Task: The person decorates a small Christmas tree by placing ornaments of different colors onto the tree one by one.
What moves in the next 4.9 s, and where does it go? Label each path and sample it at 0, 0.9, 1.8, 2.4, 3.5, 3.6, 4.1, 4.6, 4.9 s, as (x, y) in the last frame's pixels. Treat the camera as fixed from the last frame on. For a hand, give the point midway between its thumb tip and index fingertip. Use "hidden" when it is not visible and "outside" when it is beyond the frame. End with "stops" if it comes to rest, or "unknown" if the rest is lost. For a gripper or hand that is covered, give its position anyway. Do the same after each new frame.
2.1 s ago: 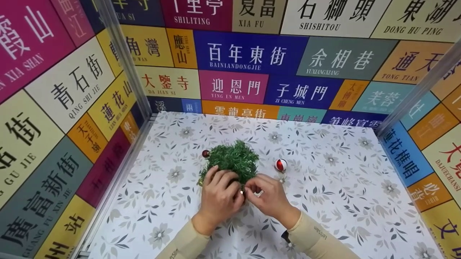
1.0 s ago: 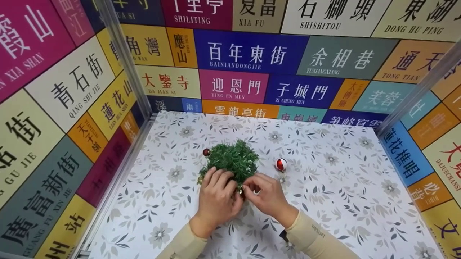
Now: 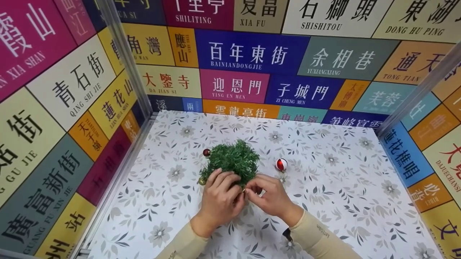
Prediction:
left hand: (244, 188) (240, 184) (242, 179) (242, 183) (243, 177) (242, 177) (242, 177) (239, 177) (236, 178)
right hand: (251, 186) (250, 182) (250, 185) (249, 186) (291, 177) (292, 173) (291, 161) (284, 161) (285, 161)

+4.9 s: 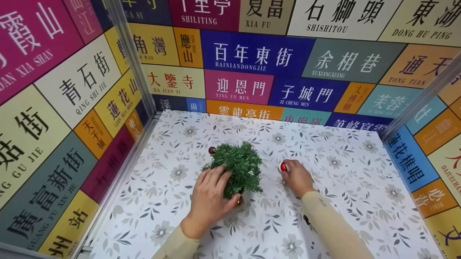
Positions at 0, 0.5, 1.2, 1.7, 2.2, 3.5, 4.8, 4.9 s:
red and white ball ornament: (285, 167) (284, 166) (284, 167) (284, 166) (284, 166) (285, 166) (261, 180) (260, 181)
shiny copper ball ornament: (239, 200) (231, 199) (223, 197) (220, 195) stops
left hand: (239, 178) (232, 177) (226, 174) (222, 172) (222, 171) (222, 171) (228, 174) (230, 175)
right hand: (288, 163) (288, 163) (288, 163) (287, 164) (288, 163) (289, 163) (269, 179) (268, 180)

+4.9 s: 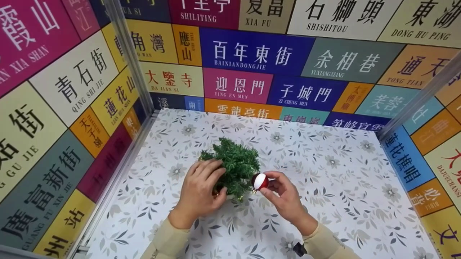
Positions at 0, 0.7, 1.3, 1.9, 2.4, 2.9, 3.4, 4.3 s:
red and white ball ornament: (260, 181) (254, 183) (252, 192) (242, 201) (233, 208) stops
left hand: (229, 174) (246, 189) (241, 190) (240, 190) (241, 188) (240, 185) stops
right hand: (268, 180) (263, 182) (259, 188) (251, 194) (244, 194) (248, 190) (247, 185) (247, 189)

